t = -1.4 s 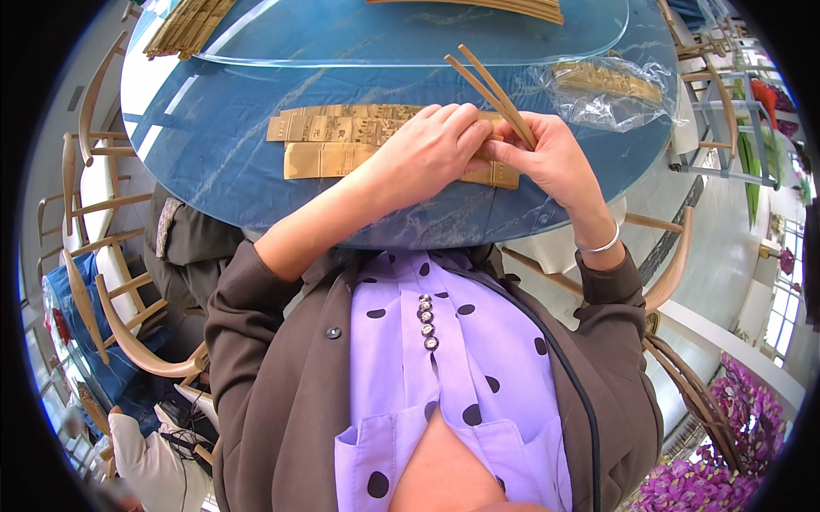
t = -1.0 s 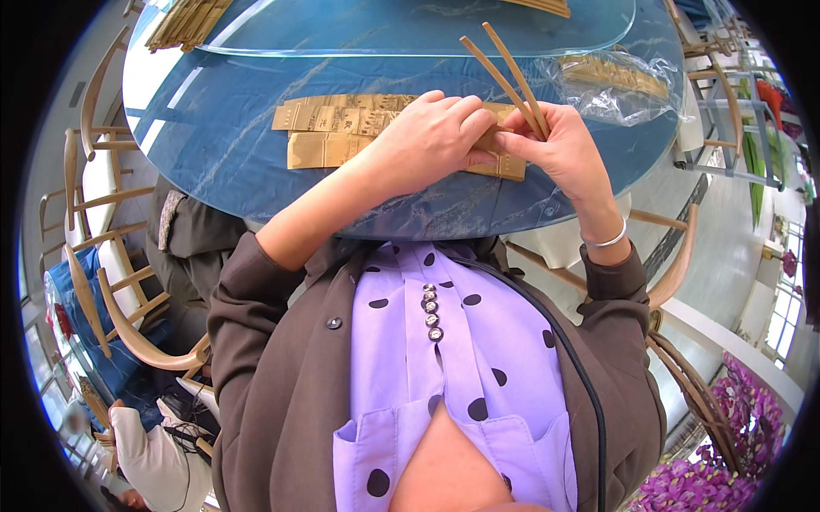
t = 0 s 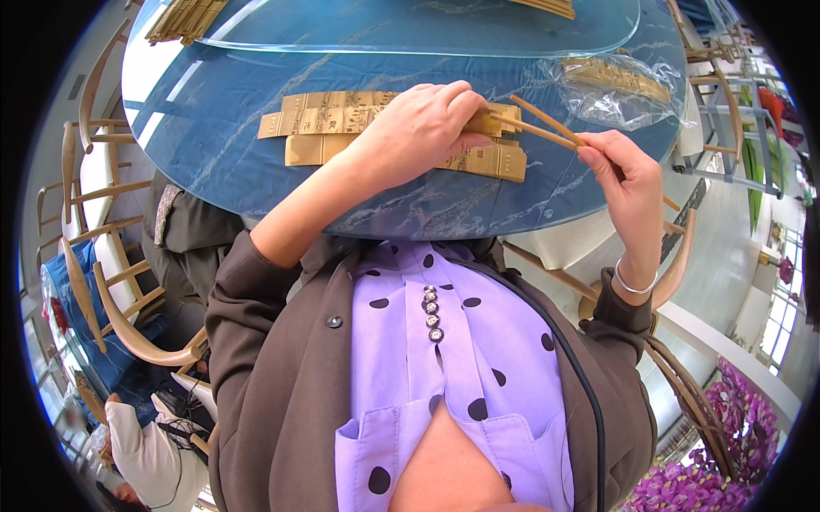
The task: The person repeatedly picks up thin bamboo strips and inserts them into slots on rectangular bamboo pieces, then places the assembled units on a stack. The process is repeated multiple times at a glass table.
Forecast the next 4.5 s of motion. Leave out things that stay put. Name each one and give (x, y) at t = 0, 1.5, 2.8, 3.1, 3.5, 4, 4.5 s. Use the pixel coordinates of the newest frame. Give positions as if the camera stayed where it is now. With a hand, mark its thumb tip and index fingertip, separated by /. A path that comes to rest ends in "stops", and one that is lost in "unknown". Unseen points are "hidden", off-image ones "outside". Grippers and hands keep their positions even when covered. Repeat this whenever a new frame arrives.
gold paper chopstick sleeve: (365, 122) (375, 123) (368, 134) (376, 110) (412, 47) (383, 32) (300, 36)
pair of bamboo chopsticks: (589, 147) (566, 165) (581, 165) (558, 162) (554, 154) (499, 138) (474, 115)
left hand: (486, 143)/(476, 109) (490, 158)/(485, 124) (482, 125)/(475, 122) (481, 124)/(472, 114) (459, 140)/(442, 127) (443, 67)/(472, 83) (345, 33)/(388, 37)
right hand: (579, 149)/(579, 137) (547, 160)/(555, 174) (528, 142)/(545, 152) (509, 144)/(497, 114) (512, 137)/(497, 105) (464, 119)/(457, 89) (530, 182)/(535, 151)

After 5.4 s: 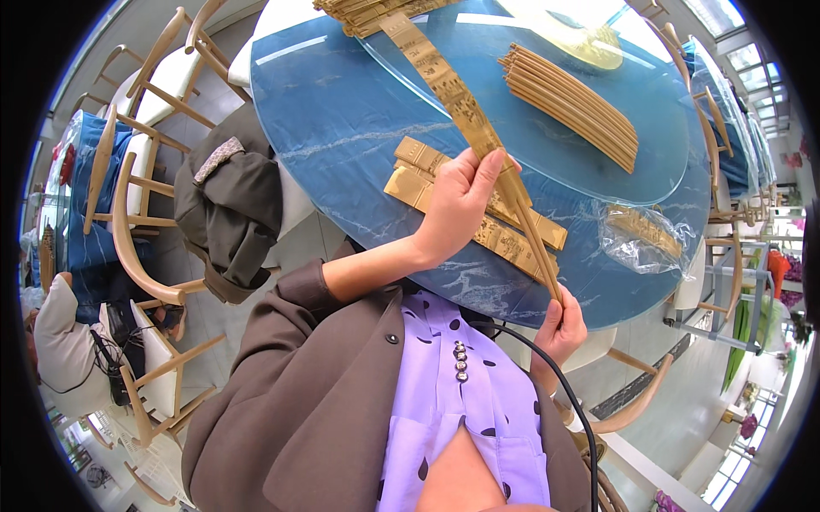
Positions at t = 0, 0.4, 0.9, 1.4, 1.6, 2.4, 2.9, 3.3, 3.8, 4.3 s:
gold paper chopstick sleeve: (456, 100) (465, 106) (469, 100) (464, 111) (475, 124) (483, 143) (500, 158) (498, 158) (493, 161) (498, 165)
pair of bamboo chopsticks: (525, 221) (525, 225) (522, 219) (520, 238) (526, 254) (519, 270) (497, 276) hidden hidden hidden
left hand: (498, 152)/(514, 168) (508, 167)/(521, 182) (506, 165)/(523, 179) (483, 148)/(486, 175) (494, 167)/(495, 190) (478, 155)/(475, 177) (492, 166)/(481, 185) (498, 155)/(515, 170) (498, 154)/(511, 178) (500, 165)/(508, 191)
right hand: (552, 295)/(558, 281) (545, 289)/(552, 275) (533, 286)/(537, 274) (523, 284)/(531, 269) (519, 280)/(528, 265) (503, 281)/(529, 260) (487, 288)/(512, 264) (472, 279)/(491, 253) (468, 279)/(485, 253) (468, 277)/(479, 263)

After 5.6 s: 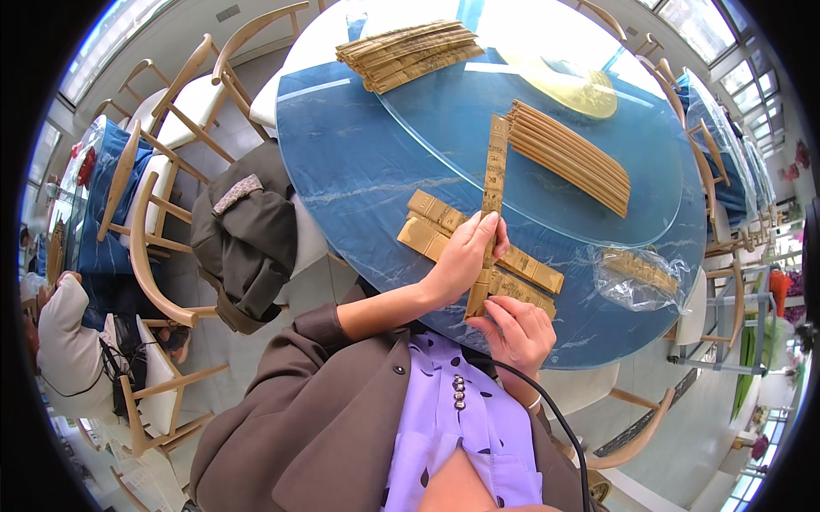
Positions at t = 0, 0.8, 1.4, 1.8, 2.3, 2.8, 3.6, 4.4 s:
gold paper chopstick sleeve: (492, 207) (432, 58) (431, 67) (431, 67) (431, 67) (431, 67) (431, 67) hidden
pair of bamboo chopsticks: hidden hidden hidden hidden hidden (560, 182) (559, 186) (587, 243)
left hand: (493, 214)/(503, 237) (424, 79)/(418, 72) (387, 35)/(387, 31) (406, 43)/(405, 35) (488, 251)/(491, 244) (481, 246)/(482, 241) (521, 215)/(517, 200) (521, 245)/(509, 238)
right hand: (470, 319)/(489, 304) (505, 300)/(516, 290) (528, 288)/(536, 282) (554, 248)/(558, 236) (565, 166)/(573, 154) (558, 163)/(564, 154) (550, 181)/(557, 176) (594, 199)/(605, 202)

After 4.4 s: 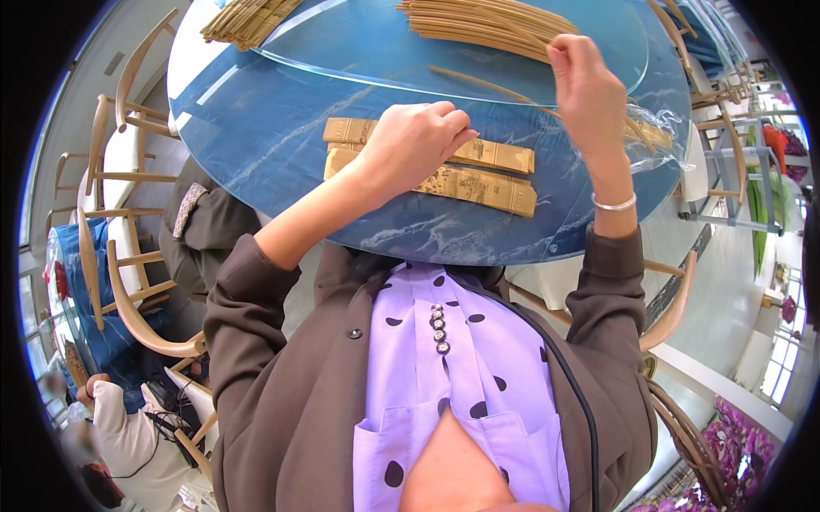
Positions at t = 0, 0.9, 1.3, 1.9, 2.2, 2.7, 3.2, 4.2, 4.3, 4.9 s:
gold paper chopstick sleeve: (436, 182) (436, 182) (436, 182) (436, 182) (436, 182) (436, 182) (436, 182) (407, 166) (407, 165) (397, 164)
pair of bamboo chopsticks: (551, 110) (589, 191) (728, 254) (582, 110) (629, 145) (642, 156) (614, 137) (538, 182) (538, 181) (535, 188)
left hand: (470, 133)/(453, 130) (521, 170)/(533, 140) (563, 162)/(554, 147) (559, 139)/(542, 134) (503, 151)/(496, 133) (499, 167)/(492, 140) (504, 166)/(508, 137) (496, 231)/(513, 171) (497, 232)/(513, 172) (493, 218)/(486, 179)
right hand: (540, 57)/(556, 57) (599, 202)/(608, 198) (724, 225)/(700, 201) (588, 83)/(555, 102) (645, 128)/(614, 133) (696, 165)/(638, 151) (624, 140)/(587, 154) (507, 202)/(496, 208) (504, 202)/(496, 208) (493, 197)/(493, 200)

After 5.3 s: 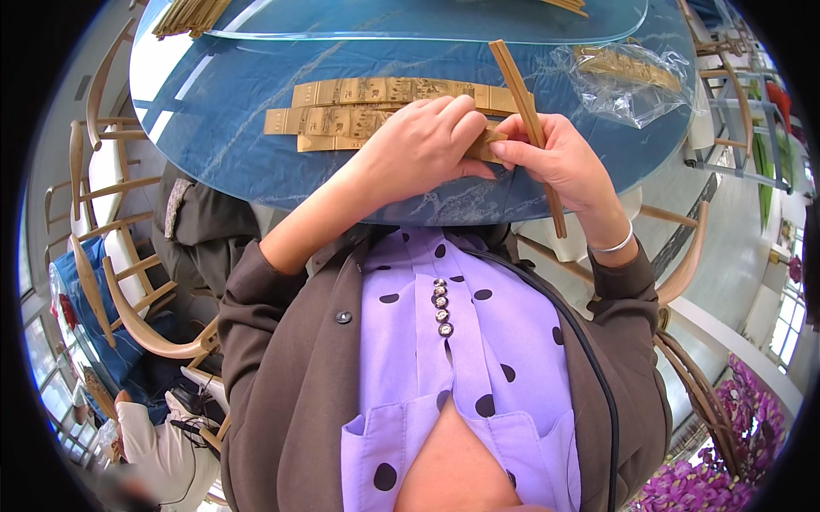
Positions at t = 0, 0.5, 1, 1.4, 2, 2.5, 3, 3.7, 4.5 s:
gold paper chopstick sleeve: (374, 124) (379, 122) (385, 116) (381, 132) (366, 124) (363, 124) (363, 124) (404, 64) (399, 62)
pair of bamboo chopsticks: (536, 134) (533, 131) (543, 133) (543, 134) (569, 130) (575, 151) (559, 145) (543, 144) (499, 151)
left hand: (484, 172)/(473, 124) (485, 164)/(482, 133) (473, 169)/(473, 124) (495, 176)/(475, 140) (472, 146)/(451, 107) (470, 141)/(449, 102) (481, 150)/(459, 110) (453, 118)/(426, 101) (434, 92)/(455, 121)
right hand: (493, 147)/(493, 151) (496, 147)/(498, 147) (500, 150)/(498, 143) (493, 149)/(495, 148) (557, 111)/(552, 139) (541, 136)/(558, 145) (528, 133)/(520, 123) (510, 133)/(483, 109) (484, 128)/(471, 151)

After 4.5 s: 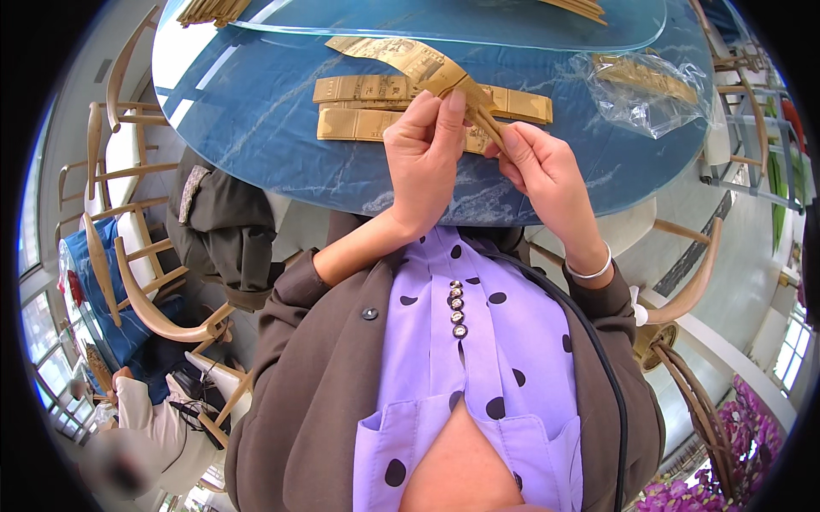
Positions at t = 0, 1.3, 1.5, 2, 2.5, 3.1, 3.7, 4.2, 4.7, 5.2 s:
gold paper chopstick sleeve: (420, 61) (334, 41) (373, 40) (341, 45) (371, 36) (381, 26) (433, 45) (444, 60) (464, 45) (436, 52)
pair of bamboo chopsticks: (515, 154) (486, 108) (501, 114) (500, 115) (502, 122) (470, 155) (476, 176) hidden hidden hidden
left hand: (453, 92)/(473, 122) (365, 39)/(398, 41) (424, 54)/(452, 58) (399, 56)/(426, 67) (453, 85)/(466, 109) (372, 22)/(397, 58) (440, 67)/(433, 105) (448, 68)/(438, 106) (440, 52)/(463, 74) (445, 41)/(467, 62)
right hand: (501, 130)/(487, 153) (536, 149)/(538, 134) (548, 165)/(554, 151) (564, 165)/(564, 155) (544, 158)/(535, 163) (474, 228)/(483, 175) (462, 206)/(487, 178) (457, 186)/(470, 166) (449, 182)/(449, 138) (457, 190)/(461, 162)

